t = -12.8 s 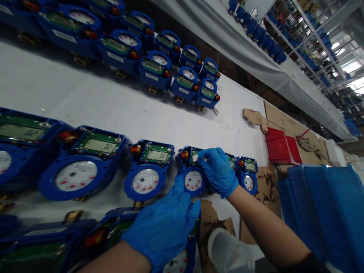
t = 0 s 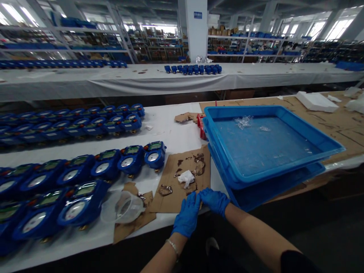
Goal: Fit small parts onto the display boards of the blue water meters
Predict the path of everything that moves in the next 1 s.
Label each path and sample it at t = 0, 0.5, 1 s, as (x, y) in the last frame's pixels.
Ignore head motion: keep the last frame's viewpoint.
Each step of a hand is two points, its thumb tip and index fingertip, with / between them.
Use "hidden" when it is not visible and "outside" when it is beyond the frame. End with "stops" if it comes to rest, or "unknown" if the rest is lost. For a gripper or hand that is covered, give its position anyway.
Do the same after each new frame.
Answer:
left hand: (188, 211)/(198, 198) (196, 214)/(202, 202) (193, 216)/(201, 205)

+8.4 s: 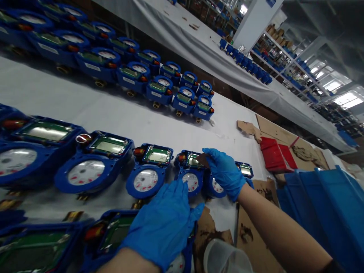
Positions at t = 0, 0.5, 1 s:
left hand: (195, 206)/(189, 185) (190, 205)/(198, 190) (192, 202)/(194, 189)
right hand: (210, 158)/(203, 152) (207, 161)/(201, 152) (201, 158)/(196, 152)

